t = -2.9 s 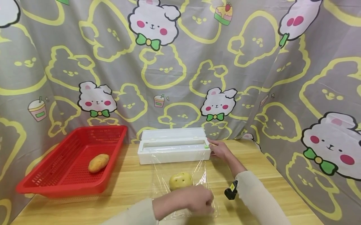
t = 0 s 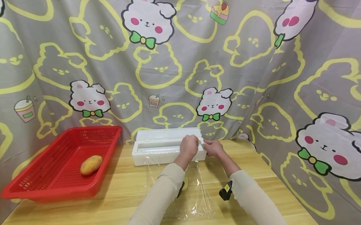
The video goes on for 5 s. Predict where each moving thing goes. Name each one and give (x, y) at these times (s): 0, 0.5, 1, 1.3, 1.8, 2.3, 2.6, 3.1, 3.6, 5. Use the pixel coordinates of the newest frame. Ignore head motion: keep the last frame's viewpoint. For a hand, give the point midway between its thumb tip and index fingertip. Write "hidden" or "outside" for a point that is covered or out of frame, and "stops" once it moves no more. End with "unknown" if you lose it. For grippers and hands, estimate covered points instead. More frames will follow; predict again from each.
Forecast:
right hand: (204, 143) (202, 146) (201, 146) (201, 146) (201, 147) (201, 146) (201, 146) (201, 147) (201, 147) (196, 148)

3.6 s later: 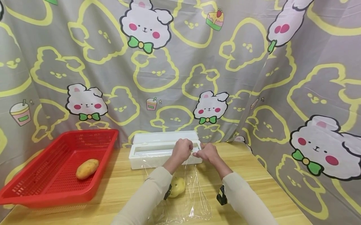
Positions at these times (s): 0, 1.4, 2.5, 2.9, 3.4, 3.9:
left hand: (190, 151) (189, 152) (169, 153) (160, 152) (143, 154) (141, 154)

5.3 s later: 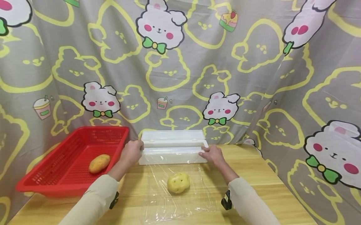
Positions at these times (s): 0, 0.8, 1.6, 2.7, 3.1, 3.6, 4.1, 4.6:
sheet of clear plastic wrap: (178, 187) (178, 187) (178, 187) (176, 186) (176, 186) (177, 182) (176, 175) (176, 173)
left hand: (139, 151) (143, 151) (145, 153) (143, 224) (141, 221) (142, 209) (143, 185) (145, 172)
right hand: (202, 151) (202, 149) (208, 154) (217, 212) (217, 210) (214, 201) (210, 184) (205, 173)

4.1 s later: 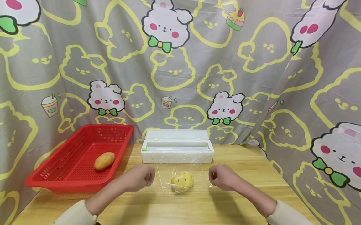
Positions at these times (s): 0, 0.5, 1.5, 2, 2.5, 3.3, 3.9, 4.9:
left hand: (148, 184) (150, 171) (149, 179) (151, 181) (151, 179) (153, 159) (155, 154) (153, 162)
right hand: (214, 184) (209, 173) (207, 178) (207, 181) (206, 177) (208, 159) (204, 153) (207, 163)

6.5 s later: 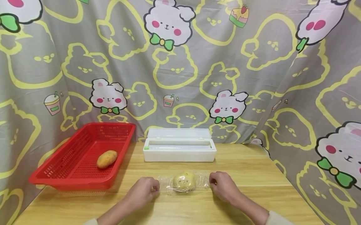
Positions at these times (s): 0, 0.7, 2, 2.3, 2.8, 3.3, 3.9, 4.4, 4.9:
sheet of clear plastic wrap: (184, 183) (184, 182) (187, 183) (189, 187) (189, 190) (188, 190) (186, 188) (186, 186) (186, 183)
left hand: (157, 195) (155, 193) (180, 181) (180, 177) (183, 179) (184, 179) (186, 214) (187, 215) (185, 202)
right hand: (212, 186) (213, 187) (187, 171) (188, 176) (192, 183) (193, 183) (200, 204) (195, 209) (193, 202)

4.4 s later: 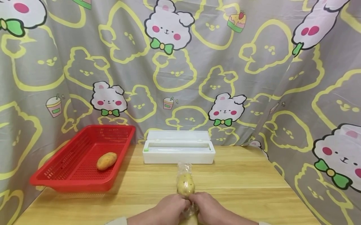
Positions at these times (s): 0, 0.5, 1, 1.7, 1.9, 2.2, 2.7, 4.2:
left hand: (186, 217) (184, 203) (178, 198) (181, 190) (181, 188) (181, 188) (180, 185) (180, 180)
right hand: (194, 210) (192, 203) (192, 198) (187, 191) (187, 191) (188, 189) (189, 183) (190, 179)

